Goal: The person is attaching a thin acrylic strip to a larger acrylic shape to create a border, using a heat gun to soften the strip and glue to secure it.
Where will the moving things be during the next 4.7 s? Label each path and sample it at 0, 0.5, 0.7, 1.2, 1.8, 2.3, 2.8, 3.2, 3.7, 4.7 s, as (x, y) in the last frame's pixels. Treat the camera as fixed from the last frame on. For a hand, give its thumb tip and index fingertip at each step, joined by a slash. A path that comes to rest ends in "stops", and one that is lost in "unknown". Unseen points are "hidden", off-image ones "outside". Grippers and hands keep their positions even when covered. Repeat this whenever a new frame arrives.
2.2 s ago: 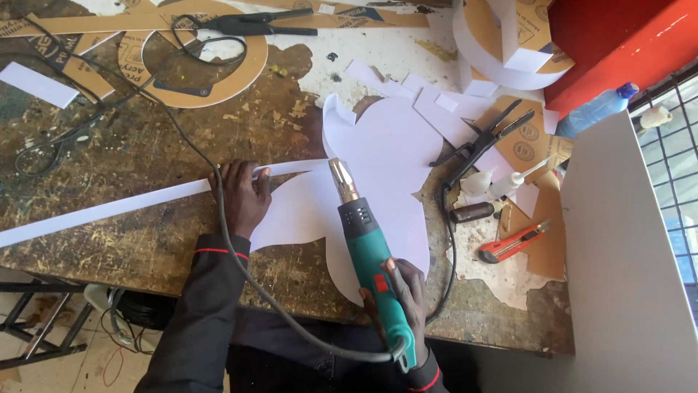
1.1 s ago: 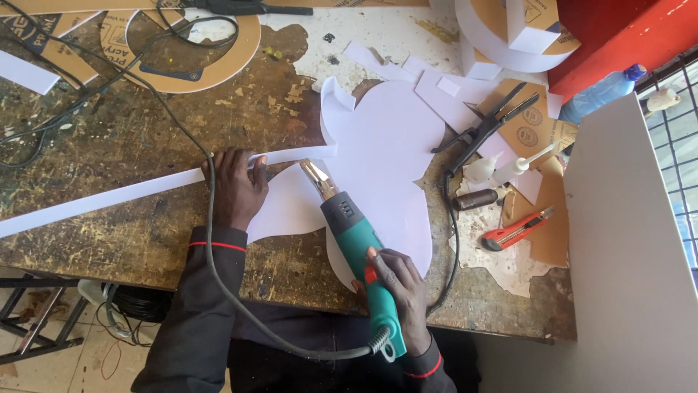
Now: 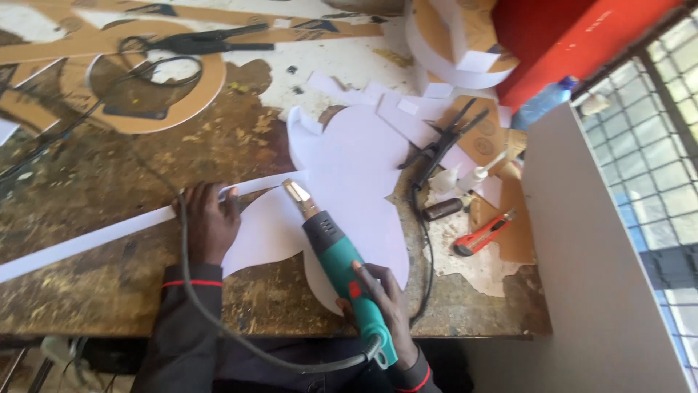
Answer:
teal heat gun: (341, 262) (338, 262) (339, 262) (340, 261) (337, 261) (342, 259) (346, 261) (343, 260) (339, 260) (354, 275)
long white acrylic strip: (153, 218) (140, 222) (137, 223) (133, 224) (129, 225) (133, 224) (146, 220) (146, 220) (153, 217) (96, 242)
red utility knife: (482, 235) (482, 235) (482, 235) (482, 235) (482, 235) (482, 235) (482, 235) (482, 235) (482, 235) (502, 225)
left hand: (231, 191)/(228, 192) (233, 190)/(227, 194) (233, 190)/(227, 195) (234, 190)/(227, 193) (233, 190)/(228, 193) (233, 190)/(227, 193) (235, 189)/(228, 190) (235, 190)/(227, 190) (233, 190)/(226, 183) (392, 344)/(393, 338)
right hand: (339, 301)/(356, 262) (335, 299)/(345, 264) (336, 300)/(341, 278) (335, 301)/(345, 287) (332, 304)/(345, 294) (337, 299)/(348, 270) (342, 297)/(362, 283) (340, 297)/(357, 276) (339, 296)/(345, 274) (459, 232)/(445, 192)

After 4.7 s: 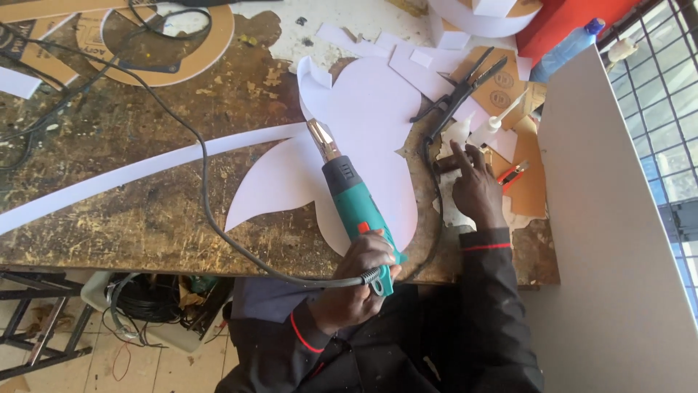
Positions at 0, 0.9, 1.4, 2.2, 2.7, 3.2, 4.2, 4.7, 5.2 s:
teal heat gun: (357, 210) (342, 208) (343, 211) (350, 214) (352, 209) (352, 204) (342, 209) stops
long white acrylic strip: (153, 165) (153, 165) (153, 165) (153, 165) (139, 167) (146, 168) (131, 182) (134, 212) (162, 253)
red utility knife: (510, 175) (495, 187) stops
small dark brown cylinder: (449, 164) (467, 158) (477, 155) stops
left hand: (392, 273)/(393, 265) (377, 270)/(388, 257) (385, 268)/(392, 262) (277, 176)/(283, 149) (285, 140)/(279, 136) (300, 134)/(297, 133) (256, 145)/(259, 139) (272, 147)/(269, 143) (265, 153)/(270, 140)
right hand: (466, 184)/(453, 143) (362, 195)/(341, 162) (395, 284)/(382, 229) (358, 244)/(361, 239) (365, 233)/(370, 229) (364, 235)/(368, 229) (353, 238)/(359, 232) (349, 239)/(354, 234) (348, 239)/(353, 232)

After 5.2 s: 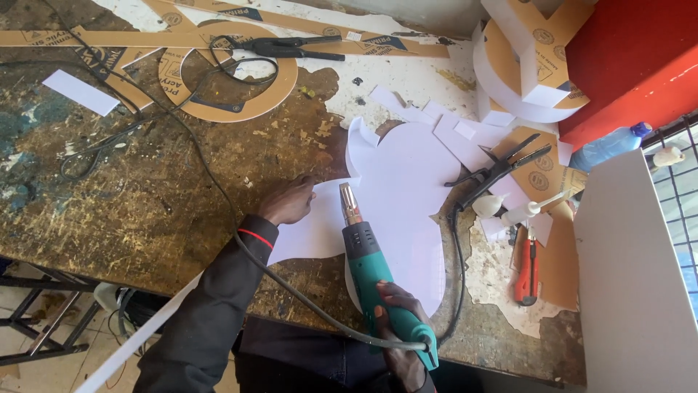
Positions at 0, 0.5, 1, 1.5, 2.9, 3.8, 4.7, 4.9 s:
teal heat gun: (371, 273) (375, 273) (378, 275) (380, 213) (318, 105) stops
long white acrylic strip: (194, 284) (192, 273) (187, 256) (185, 276) (252, 221) (257, 216) (244, 232) (235, 238)
right hand: (379, 308)/(384, 302) (380, 307)/(386, 300) (382, 314)/(392, 298) (360, 248)/(375, 238) (347, 179)/(357, 153) (348, 194)/(359, 169) (348, 189)/(358, 158) (345, 189)/(354, 155)

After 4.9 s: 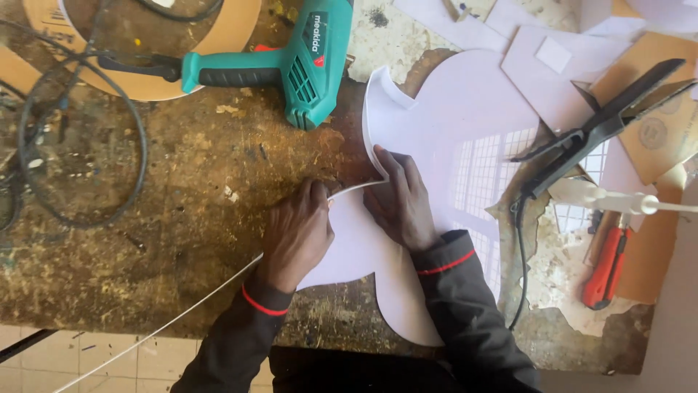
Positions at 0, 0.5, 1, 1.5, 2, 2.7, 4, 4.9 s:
long white acrylic strip: (234, 277) (236, 284) (218, 291) (193, 301) (202, 289) (207, 290) (237, 287) (258, 248)
small white glue bottle: (574, 193) (574, 193) (581, 212) (394, 230) (385, 233) (391, 234) (446, 157) (436, 121)
glue bottle with long nozzle: (624, 203) (624, 203) (620, 174) (604, 163) (604, 163) (604, 163) (604, 163) hidden
left hand: (317, 210)/(319, 201) (321, 207)/(317, 194) (323, 206)/(321, 184) (320, 207)/(320, 186) (320, 205)/(325, 187) (329, 203)/(317, 197) (327, 206)/(318, 202) (318, 209)/(325, 195)
right hand: (368, 191)/(378, 147) (525, 212)/(537, 203) (570, 202)/(611, 187) (371, 234)/(387, 218) (365, 233)/(380, 220) (371, 233)/(386, 222) (426, 160)/(454, 151) (377, 197)/(386, 186)

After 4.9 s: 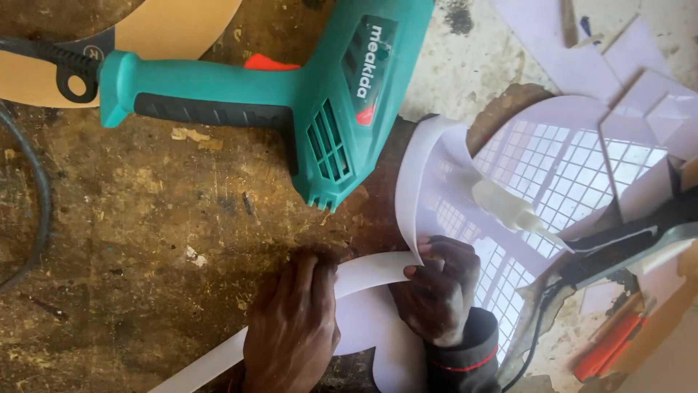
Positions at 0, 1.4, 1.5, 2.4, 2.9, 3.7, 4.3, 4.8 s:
long white acrylic strip: (234, 349) (236, 338) (233, 334) (225, 323) (219, 345) (224, 351) (223, 360) (208, 372)
left hand: (318, 280)/(329, 263) (323, 275)/(328, 258) (320, 274)/(328, 264) (315, 273)/(321, 289) (296, 289)/(303, 284) (306, 292)/(314, 279) (307, 287)/(314, 288) (303, 290)/(312, 268)
right hand: (396, 269)/(415, 271) (399, 262)/(402, 277) (399, 264)/(402, 279) (401, 265)/(403, 280) (405, 267)/(402, 281) (409, 267)/(403, 276) (400, 258)/(399, 269) (391, 254)/(394, 265)

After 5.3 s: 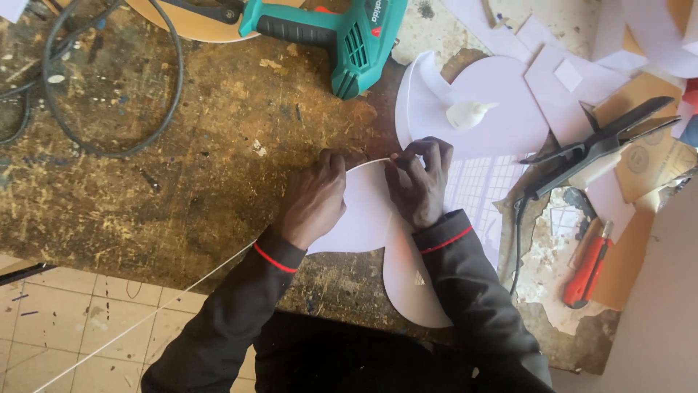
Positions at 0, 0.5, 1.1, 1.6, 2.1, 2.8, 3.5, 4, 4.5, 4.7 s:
long white acrylic strip: (229, 260) (224, 272) (227, 267) (222, 280) (203, 309) (224, 276) (224, 274) (233, 262) stops
small white glue bottle: (466, 115) (466, 115) (466, 115) (466, 115) (466, 115) (466, 115) (473, 106) (527, 89) stops
left hand: (329, 184)/(336, 168) (336, 178)/(334, 166) (350, 170)/(337, 165) (347, 170)/(334, 166) (343, 172)/(335, 166) (350, 169)/(335, 167) (345, 170)/(332, 168) (349, 167)/(335, 166) stops
right hand: (392, 157)/(397, 161) (400, 170)/(392, 162) (397, 176)/(390, 159) (405, 185)/(410, 152) (457, 168)/(461, 153) (449, 170)/(449, 158) (461, 111)/(479, 94) (518, 111)/(573, 94) (479, 133)/(512, 117) (488, 131)/(514, 116)

